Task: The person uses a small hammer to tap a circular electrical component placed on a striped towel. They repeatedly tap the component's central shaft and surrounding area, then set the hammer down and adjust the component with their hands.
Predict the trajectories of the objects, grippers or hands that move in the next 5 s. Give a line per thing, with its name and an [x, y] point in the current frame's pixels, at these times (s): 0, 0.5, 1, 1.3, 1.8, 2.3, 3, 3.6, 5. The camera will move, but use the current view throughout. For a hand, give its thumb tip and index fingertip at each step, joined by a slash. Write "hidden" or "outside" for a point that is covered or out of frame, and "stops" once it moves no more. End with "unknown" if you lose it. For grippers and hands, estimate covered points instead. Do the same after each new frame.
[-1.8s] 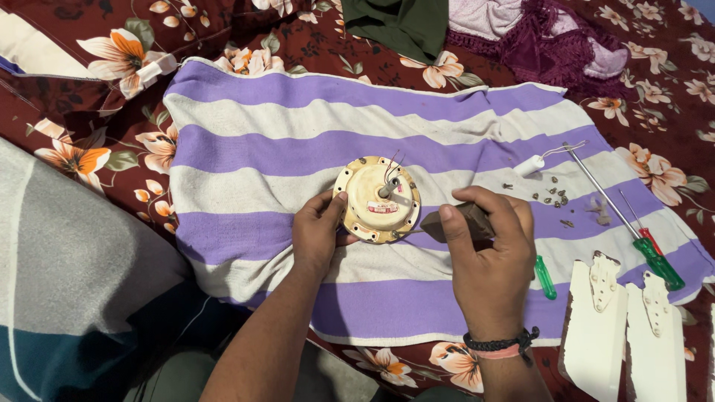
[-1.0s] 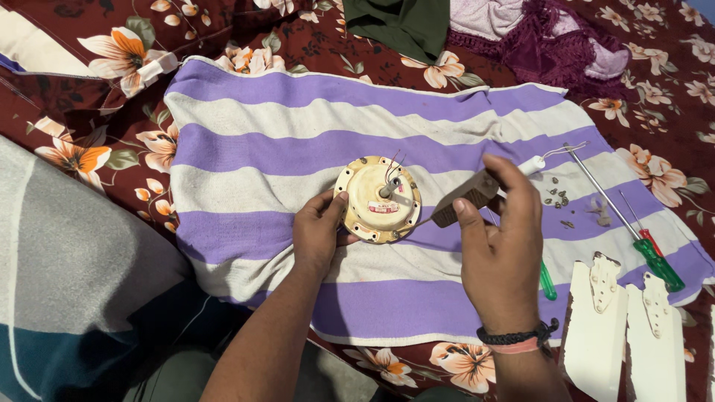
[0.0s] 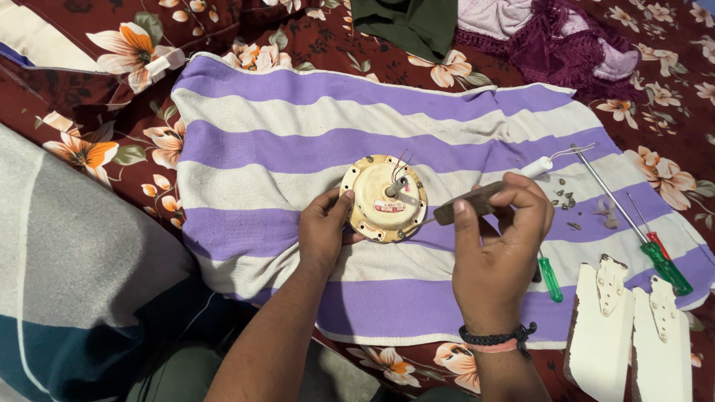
screwdriver with brown wooden block handle: [465, 205] [463, 197] [434, 192] [442, 193] [456, 205] [463, 205] [461, 194] [451, 198] [468, 205]
right hand: [460, 206]/[495, 194] [464, 205]/[489, 171] [431, 207]/[440, 183] [449, 207]/[457, 176] [438, 204]/[478, 188] [460, 210]/[493, 184] [456, 205]/[488, 177] [452, 210]/[480, 182] [472, 204]/[492, 182]

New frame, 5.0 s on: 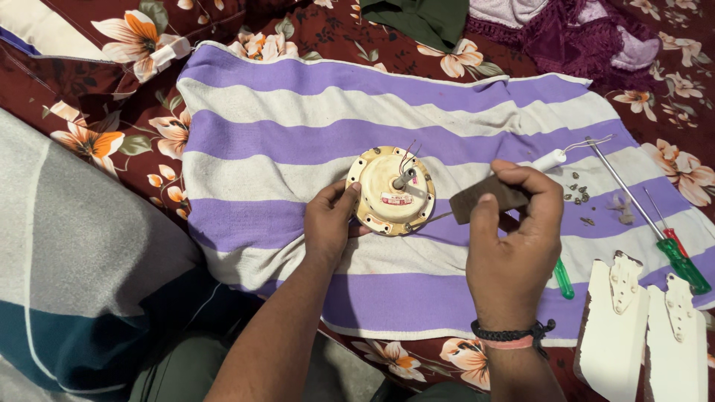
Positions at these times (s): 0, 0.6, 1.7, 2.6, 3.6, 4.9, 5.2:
screwdriver with brown wooden block handle: [480, 199] [448, 185] [468, 189] [444, 186] stops
small metal screw: [408, 227] [408, 227] [408, 227] [408, 227] [416, 224] [463, 216] [461, 217]
left hand: [356, 184]/[358, 182] [357, 186]/[359, 183] [356, 186]/[359, 185] [354, 185]/[356, 185] [356, 185]/[357, 184] [356, 188]/[360, 188] [360, 198]/[360, 190]
right hand: [485, 199]/[506, 176] [459, 200]/[460, 174] [477, 191]/[490, 171] [447, 222]/[440, 208] [411, 234]/[416, 221] [452, 219]/[456, 213] [444, 221]/[447, 214]

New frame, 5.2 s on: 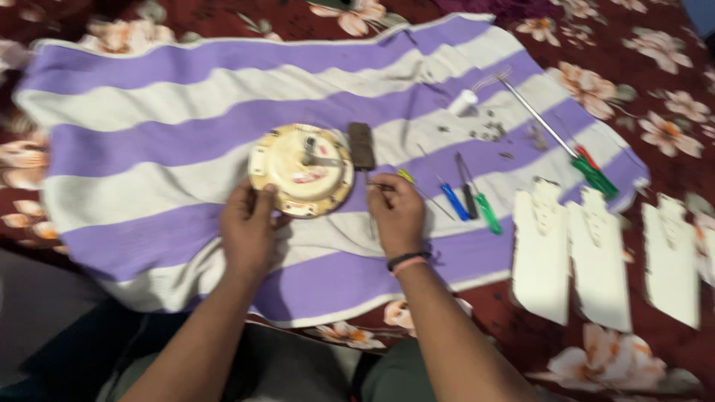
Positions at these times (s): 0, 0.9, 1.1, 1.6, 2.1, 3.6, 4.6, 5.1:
purple and white striped towel: [335, 168] [335, 168] [335, 168] [335, 168] [335, 168] [335, 168] [335, 168] [353, 172]
small metal screw: [372, 184] [468, 126] [464, 125] hidden hidden hidden hidden hidden
left hand: [270, 185]/[271, 175] [448, 145]/[457, 117] [456, 154]/[441, 118] [448, 145]/[435, 112] [328, 74]/[322, 76] [182, 134]/[177, 142] [208, 176]/[179, 156] [192, 173]/[190, 172]
right hand: [369, 190]/[371, 183] [467, 130]/[470, 127] [463, 133]/[467, 133] [447, 140]/[458, 131] [304, 215]/[318, 202] [239, 257]/[264, 264] [247, 331]/[248, 287] [275, 315]/[266, 304]

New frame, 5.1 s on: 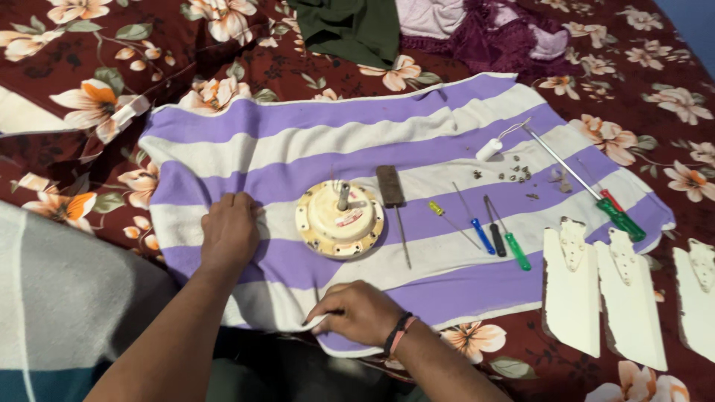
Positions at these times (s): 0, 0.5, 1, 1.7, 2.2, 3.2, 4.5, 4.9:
round cream fan motor: [340, 219] [340, 219] [341, 228] [340, 219] [335, 203] stops
screwdriver with brown wooden block handle: [391, 193] [391, 193] [391, 193] [391, 193] [391, 193] [412, 164] [399, 188] [395, 195]
left hand: [254, 208]/[252, 207] [265, 204]/[265, 189] [339, 259]/[308, 196] [344, 271]/[307, 194] [333, 259]/[289, 189] [346, 247]/[293, 192] [343, 244]/[291, 193] [340, 245]/[292, 193]
right hand: [321, 331]/[313, 322] [321, 297]/[320, 292] [375, 239]/[380, 219] [363, 249]/[376, 213] [376, 244]/[389, 218] [417, 181]/[404, 169] [416, 158]/[391, 181] [405, 168]/[380, 188]

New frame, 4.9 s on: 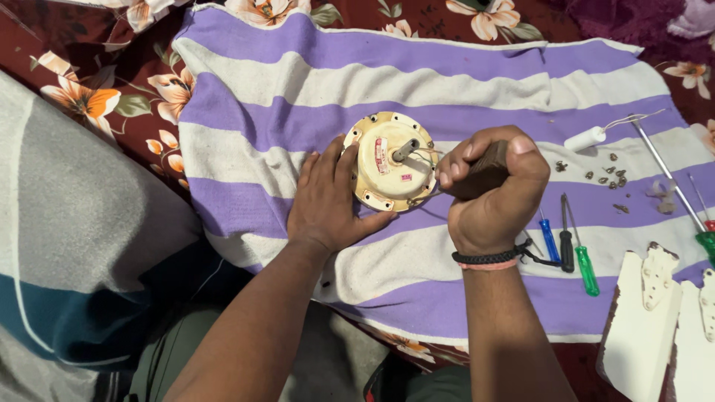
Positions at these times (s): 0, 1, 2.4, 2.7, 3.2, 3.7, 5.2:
screwdriver with brown wooden block handle: [480, 174] [566, 184] [445, 204] [445, 207] [548, 182] [528, 191] [564, 179]
right hand: [526, 146]/[476, 164] [522, 172]/[563, 156] [466, 220]/[447, 192] [458, 222]/[440, 192] [542, 176]/[544, 169] [521, 186]/[515, 183] [537, 168]/[557, 167]

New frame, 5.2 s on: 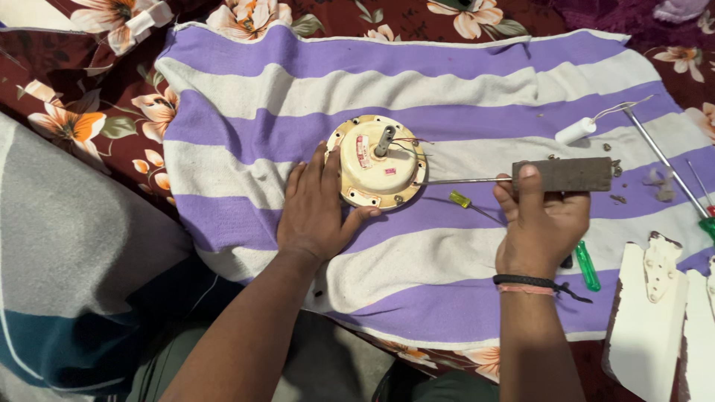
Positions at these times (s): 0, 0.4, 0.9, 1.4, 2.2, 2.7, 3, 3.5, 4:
screwdriver with brown wooden block handle: [552, 176] [548, 167] [539, 162] [528, 154] [539, 159] [538, 160] [512, 158] [490, 160] [505, 161]
right hand: [525, 166]/[546, 164] [519, 162]/[539, 158] [511, 160]/[533, 155] [499, 155]/[520, 148] [506, 157]/[526, 152] [504, 163]/[518, 162] [479, 168]/[495, 162] [455, 170]/[477, 155] [464, 170]/[490, 150]

